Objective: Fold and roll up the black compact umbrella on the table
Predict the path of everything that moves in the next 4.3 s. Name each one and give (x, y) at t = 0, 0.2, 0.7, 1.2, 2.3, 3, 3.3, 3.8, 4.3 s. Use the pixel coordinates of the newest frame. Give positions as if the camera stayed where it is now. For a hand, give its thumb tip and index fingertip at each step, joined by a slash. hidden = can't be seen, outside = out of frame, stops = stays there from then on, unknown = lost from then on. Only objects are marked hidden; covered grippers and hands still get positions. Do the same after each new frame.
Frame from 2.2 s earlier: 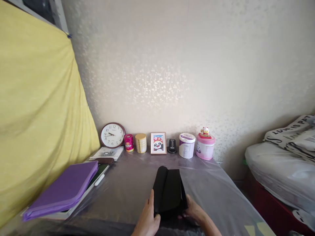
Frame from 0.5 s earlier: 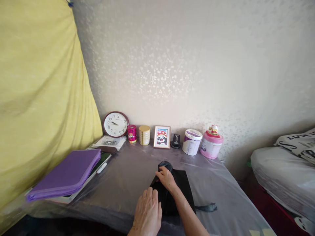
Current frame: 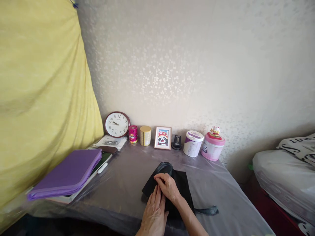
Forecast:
left hand: (164, 210)/(165, 192) (165, 209)/(165, 191) (164, 209)/(165, 190) (161, 210)/(162, 189) (155, 227)/(157, 192) (156, 208)/(157, 199) (166, 205)/(167, 190) (162, 206)/(166, 190) (162, 206)/(162, 188)
right hand: (157, 177)/(153, 178) (157, 180)/(153, 182) (161, 167)/(158, 168) (181, 168)/(180, 166) unknown

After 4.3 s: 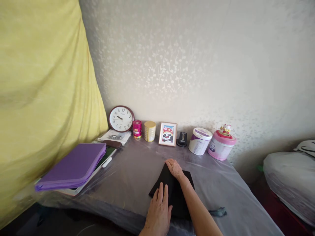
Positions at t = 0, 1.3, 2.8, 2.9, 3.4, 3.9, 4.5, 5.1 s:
left hand: (167, 205)/(168, 187) (158, 220)/(164, 187) (167, 210)/(170, 192) (166, 210)/(170, 192) (165, 210)/(171, 191) (164, 209)/(166, 188) (167, 208)/(166, 188) (158, 216)/(164, 188)
right hand: (167, 162)/(164, 163) (179, 173)/(177, 178) (160, 182)/(155, 183) (162, 183)/(157, 183) (165, 175)/(161, 175) (170, 161)/(167, 162) (191, 184)/(189, 186) (185, 183)/(184, 185)

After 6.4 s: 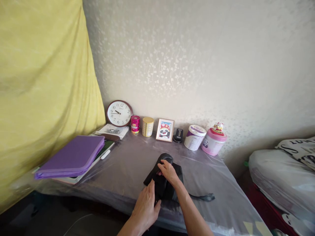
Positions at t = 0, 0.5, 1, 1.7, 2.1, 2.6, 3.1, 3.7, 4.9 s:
left hand: (157, 199)/(154, 181) (165, 195)/(168, 182) (160, 193)/(166, 182) (160, 193)/(162, 177) (161, 193)/(162, 177) (161, 192)/(160, 175) (156, 201)/(159, 177) (155, 204)/(157, 177) (155, 204)/(156, 177)
right hand: (159, 164)/(158, 162) (155, 168)/(153, 174) (161, 171)/(157, 169) (163, 156)/(159, 157) (178, 159)/(175, 158) (183, 175)/(180, 176) (179, 171)/(178, 177) (175, 164)/(173, 166) (174, 172)/(174, 170)

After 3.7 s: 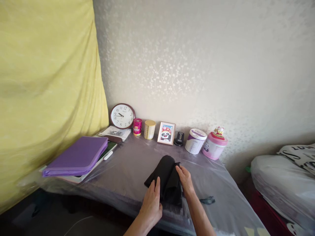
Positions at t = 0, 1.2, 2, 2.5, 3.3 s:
right hand: (176, 166)/(174, 168) (175, 175)/(174, 173) (167, 166)/(167, 161) (160, 164)/(158, 161) (161, 174)/(155, 172)

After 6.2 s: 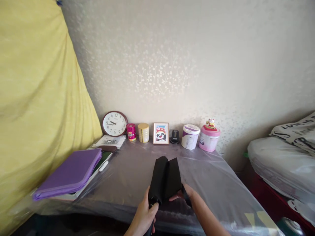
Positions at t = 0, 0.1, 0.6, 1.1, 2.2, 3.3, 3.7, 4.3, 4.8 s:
left hand: (158, 201)/(150, 187) (159, 203)/(150, 186) (157, 207)/(151, 188) (157, 206)/(150, 190) (155, 207)/(150, 189) (160, 207)/(160, 185) (159, 206)/(159, 184) (160, 204)/(157, 184) (156, 211)/(156, 183)
right hand: (169, 187)/(168, 182) (174, 182)/(172, 181) (157, 179)/(153, 176) (168, 156)/(166, 158) (161, 164)/(161, 162) (155, 177)/(151, 177) (158, 163)/(155, 165) (184, 169)/(181, 172) (180, 175)/(178, 179)

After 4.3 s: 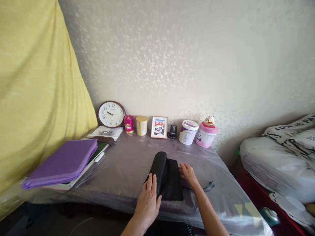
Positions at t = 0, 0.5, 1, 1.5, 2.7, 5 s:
left hand: (158, 195)/(155, 176) (153, 202)/(154, 176) (150, 203)/(154, 176) (150, 204)/(154, 186) (156, 193)/(156, 178) (161, 208)/(154, 196)
right hand: (181, 163)/(178, 166) (178, 168)/(176, 172) (170, 163)/(168, 163) (157, 161)/(159, 157) (156, 170)/(151, 169) (163, 162)/(166, 159)

